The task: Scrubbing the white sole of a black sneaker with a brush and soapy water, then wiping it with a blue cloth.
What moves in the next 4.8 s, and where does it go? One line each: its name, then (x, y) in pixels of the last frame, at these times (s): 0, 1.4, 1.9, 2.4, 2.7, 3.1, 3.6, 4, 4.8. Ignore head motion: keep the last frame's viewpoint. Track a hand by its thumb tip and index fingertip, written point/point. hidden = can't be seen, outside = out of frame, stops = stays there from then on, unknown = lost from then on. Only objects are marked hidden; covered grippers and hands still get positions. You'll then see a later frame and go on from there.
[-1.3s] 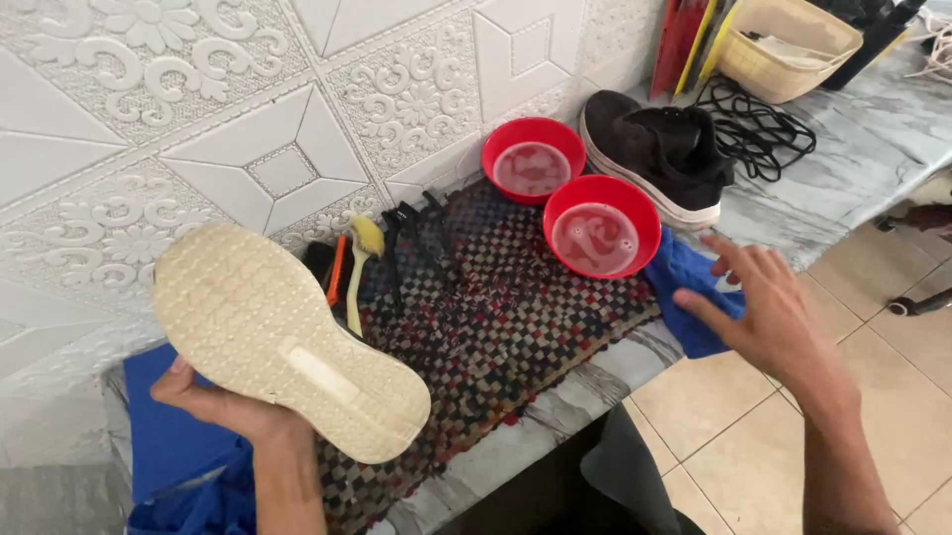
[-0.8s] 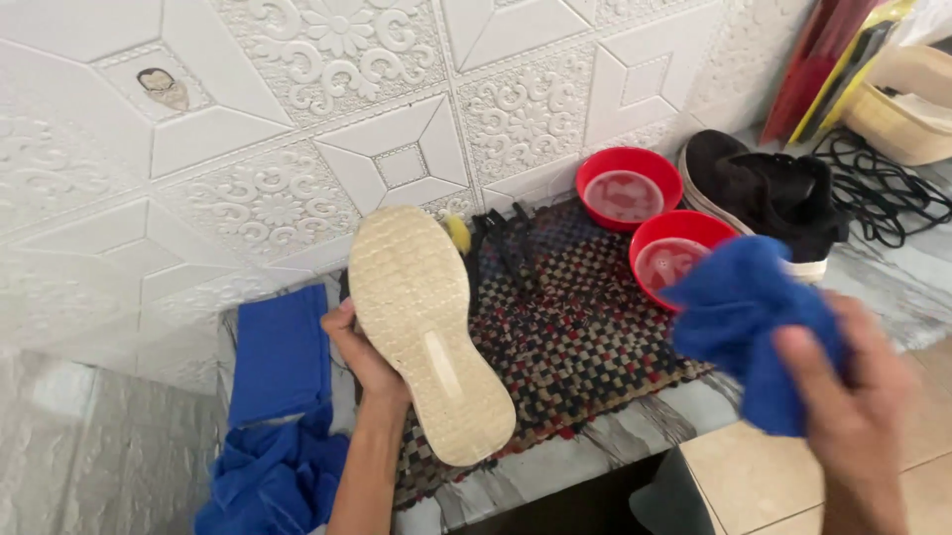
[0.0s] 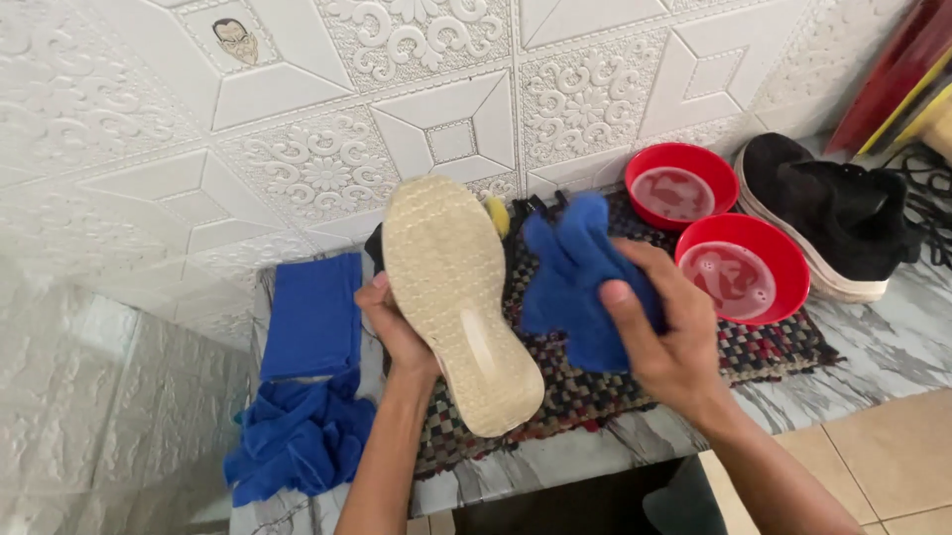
black sneaker with white sole: (458, 302) (429, 280) (447, 225) (454, 309) (460, 309) (487, 367) (479, 317) (474, 322) (422, 288)
blue cloth: (580, 282) (431, 331) (447, 302) (481, 246) (486, 240) (449, 266) (504, 185) (463, 248) (433, 370)
left hand: (380, 280)/(400, 289) (361, 286)/(393, 264) (401, 304)/(431, 287) (396, 310)/(414, 297) (409, 311)/(413, 317) (417, 320)/(422, 340) (418, 312)/(420, 319) (416, 300)/(421, 313) (358, 290)/(386, 272)
right hand: (614, 289)/(605, 254) (418, 378)/(429, 365) (406, 358)/(436, 272) (472, 253)/(473, 224) (486, 234)/(492, 235) (430, 330)/(471, 193) (522, 163)/(516, 151) (436, 204)/(449, 200) (476, 392)/(447, 379)

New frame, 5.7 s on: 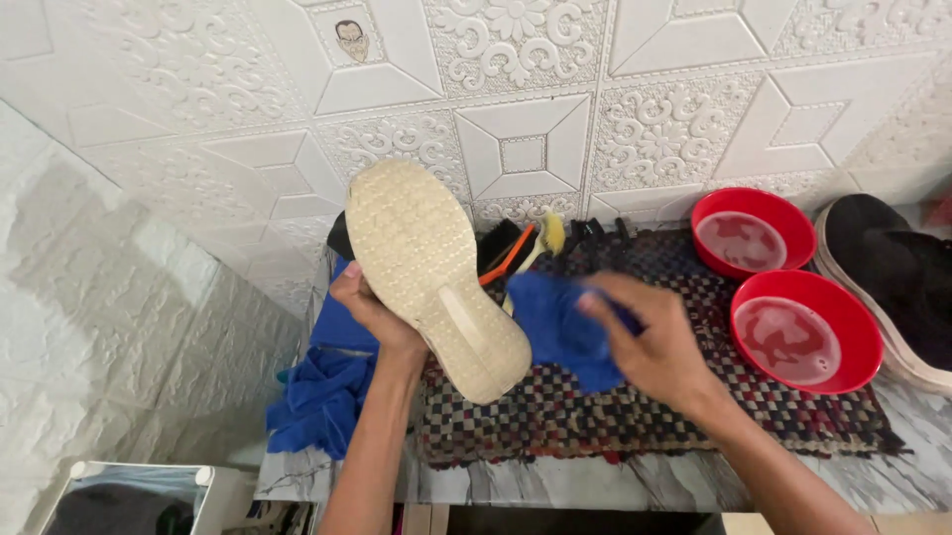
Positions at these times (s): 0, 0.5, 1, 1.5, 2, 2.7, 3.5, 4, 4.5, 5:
black sneaker with white sole: (431, 279) (450, 259) (471, 261) (480, 277) (437, 261) (435, 263) (425, 263) (476, 278) (498, 289) (478, 294)
blue cloth: (565, 327) (541, 345) (513, 333) (519, 328) (508, 361) (498, 339) (622, 298) (559, 293) (537, 238) (525, 268)
left hand: (348, 270)/(377, 264) (382, 233)/(410, 219) (413, 237)/(441, 223) (417, 247)/(450, 253) (366, 246)/(389, 269) (366, 262)/(391, 228) (377, 281)/(399, 243) (420, 300)/(442, 258) (445, 295)/(471, 247) (413, 290)/(441, 277)
right hand: (577, 309)/(571, 293) (546, 343)/(541, 347) (504, 357)/(498, 332) (511, 355)/(509, 326) (496, 385)/(503, 373) (513, 361)/(496, 350) (648, 261)/(632, 247) (548, 295)/(559, 300) (539, 228)/(536, 263) (534, 296)/(520, 259)

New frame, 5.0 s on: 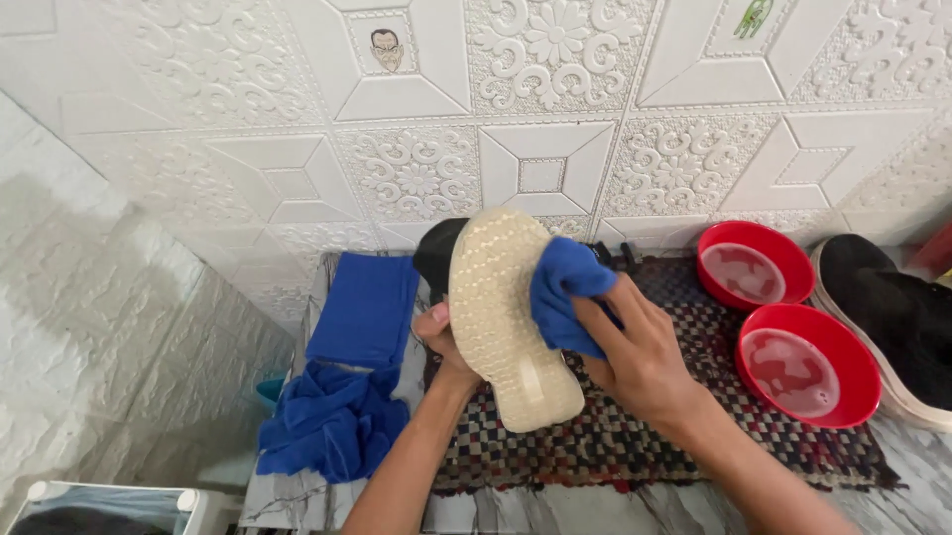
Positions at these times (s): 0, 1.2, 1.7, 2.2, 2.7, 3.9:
black sneaker with white sole: (503, 315) (500, 300) (524, 343) (467, 277) (457, 285) (424, 276)
blue cloth: (565, 293) (598, 414) (508, 242) (521, 385) (557, 331) (512, 404)
left hand: (436, 308)/(464, 296) (444, 304)/(470, 278) (459, 298)/(497, 254) (390, 274)/(417, 243) (380, 284)/(398, 247) (361, 271)/(389, 241)
right hand: (575, 323)/(560, 283) (601, 363)/(601, 385) (520, 286)/(483, 257) (554, 431)/(530, 417) (512, 409)/(545, 302) (559, 434)/(538, 415)

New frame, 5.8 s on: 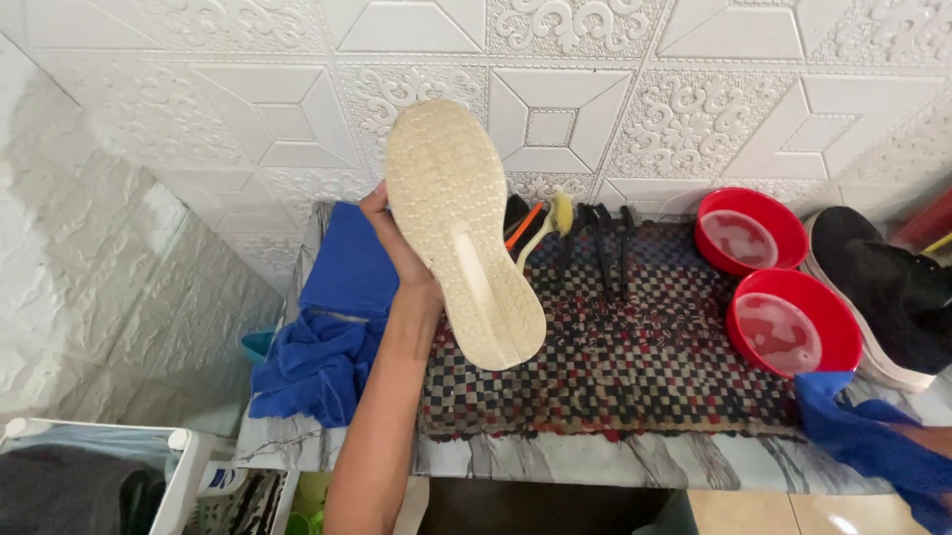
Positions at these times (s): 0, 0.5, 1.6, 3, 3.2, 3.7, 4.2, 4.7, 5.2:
black sneaker with white sole: (461, 235) (486, 247) (581, 229) (564, 264) (572, 260) (571, 261) (575, 263) (603, 240) (610, 258)
left hand: (386, 183)/(426, 171) (416, 188)/(464, 182) (523, 223)/(540, 194) (573, 277)/(577, 212) (569, 281)/(570, 211) (554, 285)/(565, 239) (580, 295)/(588, 244) (542, 254)/(561, 244) (518, 282)/(583, 231)
right hand: (868, 391)/(871, 351) (788, 420)/(818, 339) (628, 280)/(601, 231) (601, 299)/(581, 253) (626, 284)/(593, 247) (597, 324)/(587, 275) (594, 341)/(590, 268) (636, 300)/(615, 248) (662, 295)/(617, 243)

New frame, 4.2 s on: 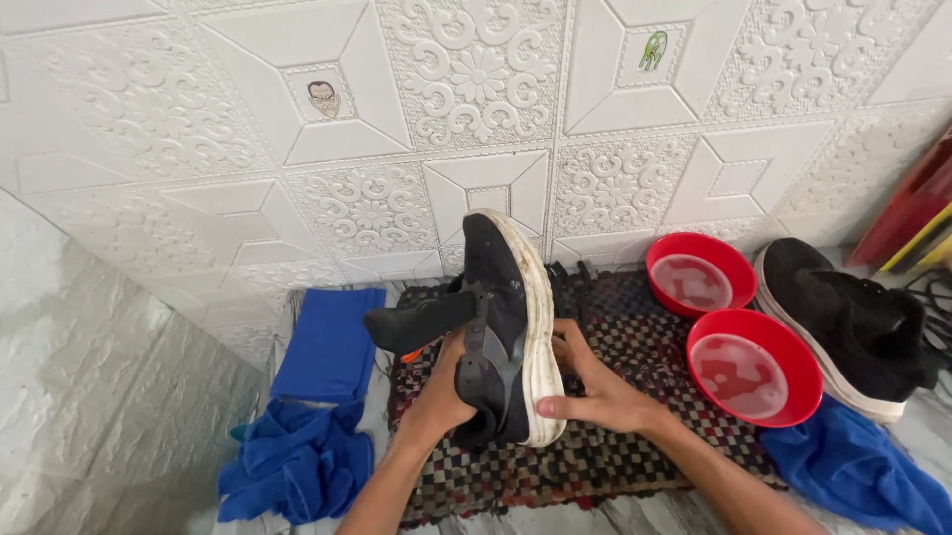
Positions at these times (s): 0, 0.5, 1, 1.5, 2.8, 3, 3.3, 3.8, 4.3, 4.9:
black sneaker with white sole: (509, 330) (533, 305) (537, 323) (534, 303) (538, 298) (544, 295) (539, 296) (504, 327) (486, 335) (478, 362)
left hand: (513, 361)/(518, 311) (468, 328)/(486, 317) (451, 357)/(496, 305) (474, 350)/(469, 274) (476, 336)/(471, 273) (500, 334)/(488, 337) (501, 350)/(515, 370) (544, 377)/(526, 385) (490, 395)/(497, 358) (451, 402)/(474, 365)
right hand: (533, 405)/(528, 331) (575, 359)/(558, 307) (594, 352)/(552, 305) (580, 362)/(567, 295) (576, 345)/(563, 295) (578, 339)/(576, 286) (573, 333)/(571, 285) (531, 396)/(534, 318) (584, 304)/(592, 296) (599, 293)/(613, 295)

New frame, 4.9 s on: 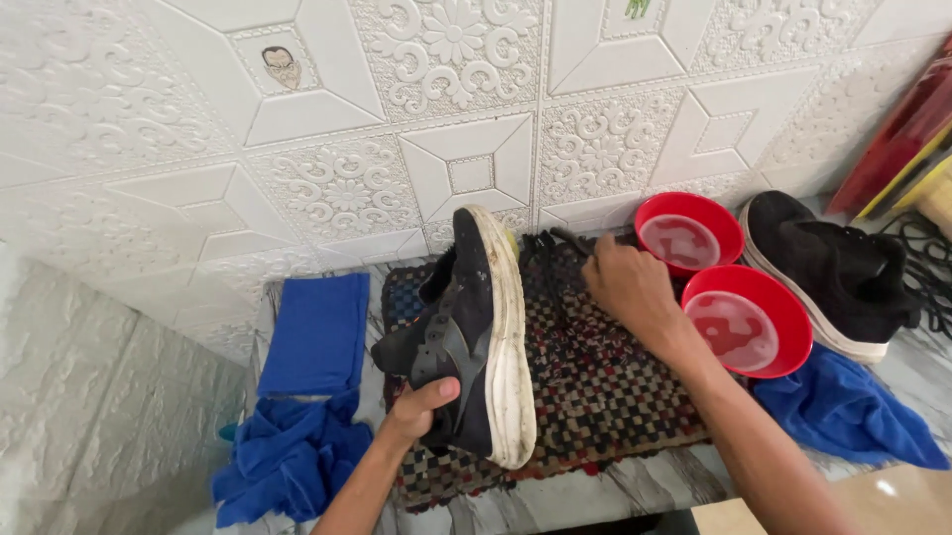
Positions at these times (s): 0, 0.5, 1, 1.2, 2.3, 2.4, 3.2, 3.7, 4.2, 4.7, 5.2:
black sneaker with white sole: (476, 339) (486, 305) (471, 306) (482, 320) (474, 335) (464, 339) (480, 335) (483, 331) (474, 321) (451, 308) (435, 299)
small black brush: (580, 248) (707, 244) (777, 297) (773, 316) (639, 328) (629, 308) (556, 261) (579, 255) (603, 243) (702, 222) (760, 322)
left hand: (452, 381)/(472, 342) (426, 403)/(434, 330) (352, 360)/(427, 323) (442, 335)/(449, 292) (472, 346)/(484, 281) (466, 346)/(501, 308) (456, 359)/(483, 324) (482, 336)/(482, 318) (503, 332)/(500, 305) (459, 299)/(476, 280) (436, 284)/(456, 257)
right hand: (594, 259)/(608, 260) (735, 238)/(734, 238) (811, 308)/(808, 297) (806, 322)/(803, 307) (653, 328)/(660, 299) (645, 310)/(660, 277) (567, 257)/(597, 235) (579, 258)/(614, 247) (592, 252)/(613, 224) (716, 228)/(701, 219) (788, 326)/(775, 308)

